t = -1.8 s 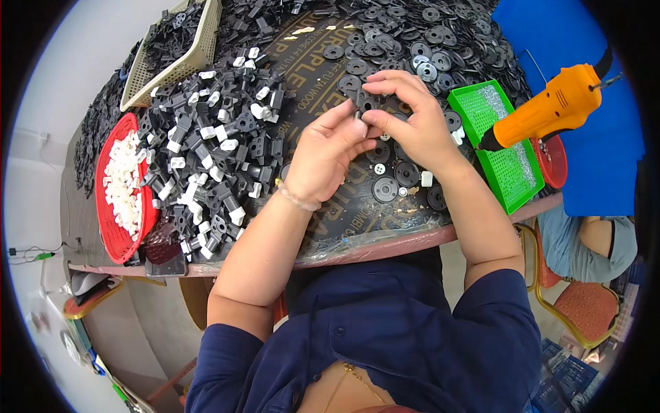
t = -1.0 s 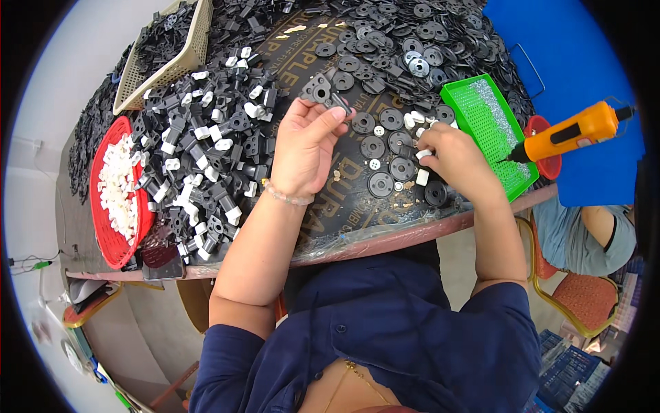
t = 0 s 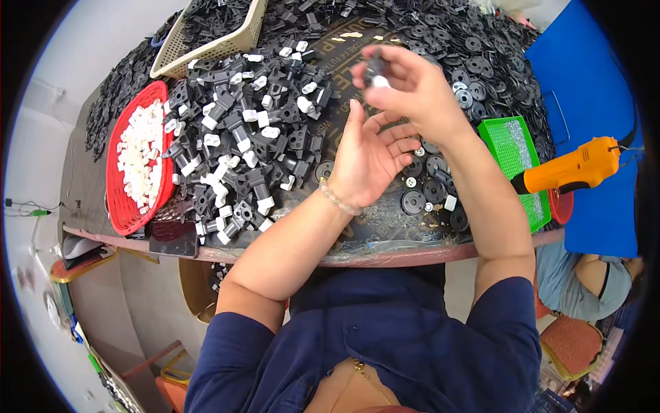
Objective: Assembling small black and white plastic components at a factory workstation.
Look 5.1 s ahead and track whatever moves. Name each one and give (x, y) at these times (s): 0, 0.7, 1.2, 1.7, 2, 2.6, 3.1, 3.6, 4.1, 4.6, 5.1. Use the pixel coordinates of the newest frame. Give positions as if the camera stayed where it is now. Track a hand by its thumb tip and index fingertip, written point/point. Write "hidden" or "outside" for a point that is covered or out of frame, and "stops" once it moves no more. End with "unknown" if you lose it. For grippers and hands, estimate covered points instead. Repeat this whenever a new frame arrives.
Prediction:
black plastic housing half: hidden hidden (384, 114) (376, 120) (378, 114) (403, 128) (405, 129) (416, 131) (420, 139) (375, 106) (378, 117)
black plastic housing half: hidden hidden hidden (449, 123) (424, 127) (414, 127) (413, 129) (420, 131) (424, 139) (377, 104) (379, 115)
white plastic cap: hidden hidden hidden hidden hidden hidden hidden hidden hidden (430, 125) (407, 129)
left hand: (362, 99)/(402, 114) (342, 112)/(368, 116) (368, 105)/(371, 89) (364, 105)/(372, 103) (376, 116)/(375, 98) (396, 130)/(396, 119) (398, 130)/(401, 119) (413, 150)/(412, 124) (412, 155)/(407, 144) (387, 119)/(375, 101) (395, 127)/(373, 104)
right hand: (365, 94)/(363, 57) (376, 28)/(371, 21) (394, 131)/(388, 115) (447, 132)/(453, 120) (439, 124)/(431, 120) (420, 140)/(420, 109) (418, 143)/(421, 110) (428, 137)/(418, 117) (433, 133)/(428, 122) (428, 132)/(424, 122) (407, 138)/(405, 122)

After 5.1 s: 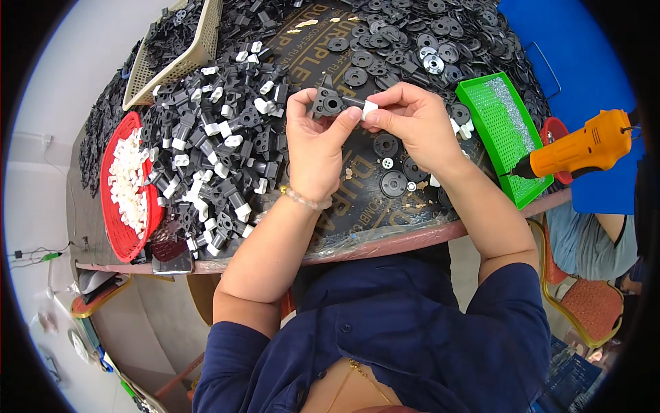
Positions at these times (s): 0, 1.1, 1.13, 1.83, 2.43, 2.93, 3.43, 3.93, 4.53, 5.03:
black plastic housing half: hidden hidden hidden (458, 51) (439, 64) (440, 57) (376, 103) (361, 108) (352, 112) (361, 98)
black plastic housing half: hidden hidden hidden hidden hidden (343, 53) (339, 94) (322, 96) (342, 110) (356, 98)
left hand: (354, 110)/(327, 91) (339, 101)/(349, 100) (352, 105)/(357, 102) (423, 164)/(426, 138) (288, 30)/(281, 27) (353, 71)/(348, 54) (348, 98)/(353, 96) (325, 103)/(327, 90) (330, 112)/(338, 97) (341, 105)/(364, 89)
right hand: (370, 119)/(366, 102) (402, 64)/(403, 48) (404, 67)/(405, 50) (448, 52)/(460, 40) (435, 70)/(446, 55) (438, 64)/(449, 47) (377, 113)/(370, 84) (363, 119)/(357, 89) (352, 125)/(352, 89) (363, 106)/(364, 72)

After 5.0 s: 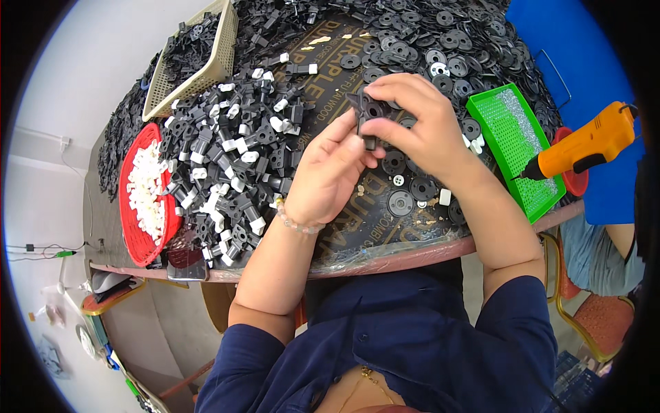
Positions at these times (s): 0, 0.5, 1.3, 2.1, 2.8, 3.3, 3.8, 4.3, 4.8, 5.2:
black plastic housing half: (369, 116) (376, 131) (331, 113) (325, 116) (363, 117) (202, 74) hidden hidden hidden hidden
black plastic housing half: (364, 116) (372, 133) (328, 114) (323, 118) (360, 117) (199, 75) hidden hidden hidden hidden
white plastic cap: hidden hidden (409, 126) (360, 124) (371, 143) hidden hidden hidden hidden hidden
black plastic housing half: (352, 153) (352, 153) (352, 153) (352, 153) (352, 153) (352, 153) (350, 150) (353, 136) (351, 133) (350, 127)
black plastic housing half: hidden hidden hidden hidden hidden hidden hidden (401, 122) (351, 123) (369, 116)
left hand: (349, 123)/(372, 107) (370, 150)/(364, 136) (342, 127)/(324, 101) (339, 122)/(319, 105) (349, 123)/(355, 99) (203, 83)/(196, 64) (335, 153)/(351, 120) (354, 143)/(355, 133) (332, 129)/(345, 124) (331, 125)/(332, 111)
right hand: (371, 123)/(371, 90) (385, 131)/(385, 122) (418, 135)/(411, 127) (360, 125)/(357, 118) (361, 161)/(350, 96) (451, 76)/(452, 68) (415, 145)/(417, 135) (409, 134)/(417, 123) (365, 155)/(367, 138) (375, 138)/(368, 90)

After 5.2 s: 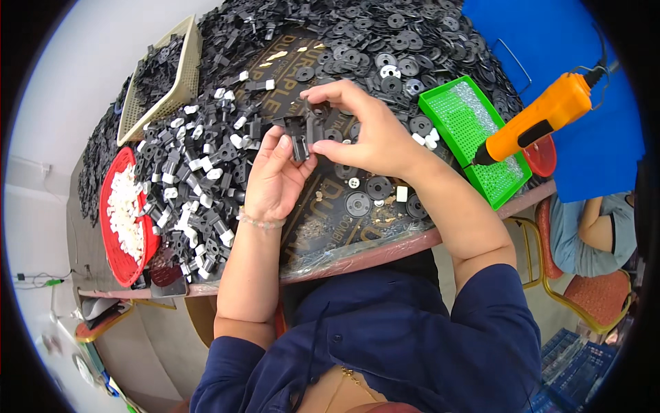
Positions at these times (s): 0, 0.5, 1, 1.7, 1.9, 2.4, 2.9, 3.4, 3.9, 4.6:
black plastic housing half: (297, 138) (296, 143) (319, 139) (290, 130) (289, 132) (287, 134) (282, 135) (307, 137) (286, 168) hidden
black plastic housing half: (315, 126) (304, 140) (324, 136) (293, 127) (293, 129) (289, 131) (284, 133) (312, 136) (296, 163) hidden
white plastic cap: hidden hidden hidden (377, 129) (353, 118) (320, 142) (306, 143) (318, 162) (307, 195) hidden
left hand: (283, 138)/(285, 125) (288, 141)/(294, 128) (323, 156)/(320, 138) (299, 141)/(287, 122) (299, 141)/(285, 122) (303, 143)/(280, 117) (294, 144)/(279, 117) (301, 148)/(301, 114) (299, 177)/(290, 133) (226, 70)/(222, 59)
right hand: (322, 146)/(312, 102) (313, 162)/(298, 120) (332, 134)/(331, 125) (378, 128)/(378, 122) (355, 127)/(354, 119) (315, 147)/(314, 142) (306, 154)/(308, 135) (313, 177)/(301, 118) (309, 201)/(285, 146) (351, 107)/(346, 72)

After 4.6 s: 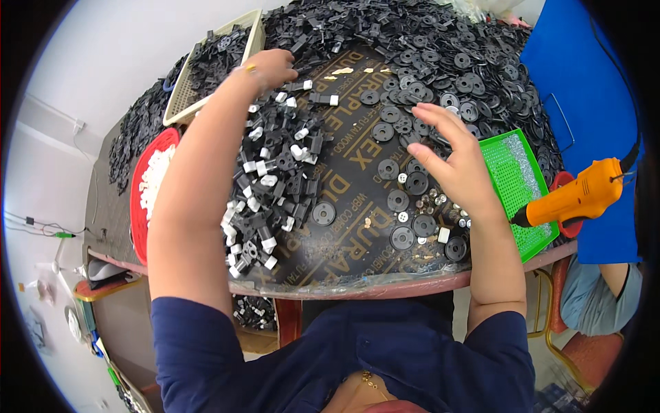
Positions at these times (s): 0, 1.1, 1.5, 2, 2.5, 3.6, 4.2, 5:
black plastic housing half: hidden (349, 158) (369, 177) (362, 176) (360, 168) (355, 166) (379, 174) (352, 162)
black plastic housing half: hidden hidden hidden (435, 138) (432, 139) (361, 164) (383, 173) (354, 160)
left hand: (287, 76)/(282, 63) (335, 160)/(356, 144) (353, 176)/(363, 164) (356, 173)/(361, 154) (353, 165)/(356, 155) (347, 168)/(349, 152) (379, 193)/(376, 180) (357, 176)/(341, 151)
right hand: (415, 147)/(416, 111) (446, 156)/(446, 142) (442, 143)/(445, 133) (441, 148)/(440, 132) (429, 149)/(430, 129) (379, 188)/(366, 157) (394, 175)/(392, 160) (438, 190)/(443, 179)

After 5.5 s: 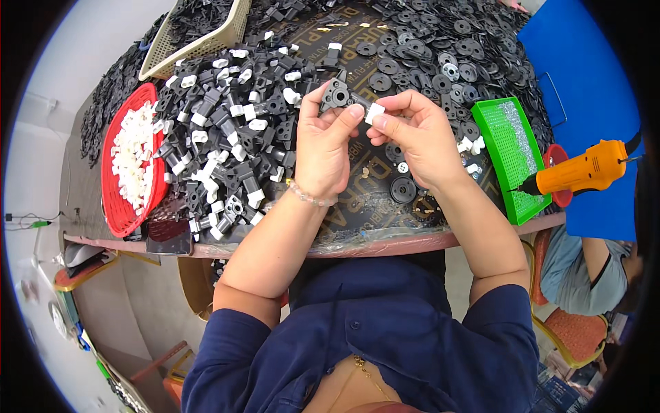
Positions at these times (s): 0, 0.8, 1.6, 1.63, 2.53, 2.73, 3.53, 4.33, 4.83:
black plastic housing half: (341, 97) (232, 48) hidden hidden hidden hidden hidden hidden hidden
black plastic housing half: (343, 95) (233, 47) hidden hidden hidden hidden hidden hidden hidden
white plastic cap: (374, 114) (222, 62) hidden hidden hidden hidden hidden hidden hidden
black plastic housing half: hidden hidden hidden hidden (361, 92) (397, 105) (409, 114) (423, 93) (392, 96)
black housing with white cap: (332, 55) (332, 55) (332, 55) (332, 55) (332, 55) (332, 55) (332, 55) (314, 40) (291, 24)
left hand: (358, 109)/(333, 84) (322, 99)/(345, 97) (332, 108)/(342, 99) (331, 108)/(341, 99) (323, 97)/(341, 92) (371, 115)/(381, 109) (353, 110)/(356, 96) (339, 64)/(340, 60) (283, 36)/(283, 19)
right hand: (377, 117)/(376, 104) (222, 72)/(241, 35) (392, 55)/(399, 52) (379, 61)/(390, 57) (372, 102)/(363, 92) (392, 117)/(391, 98) (415, 115)/(406, 106) (419, 96)/(420, 88) (415, 105)/(407, 82)

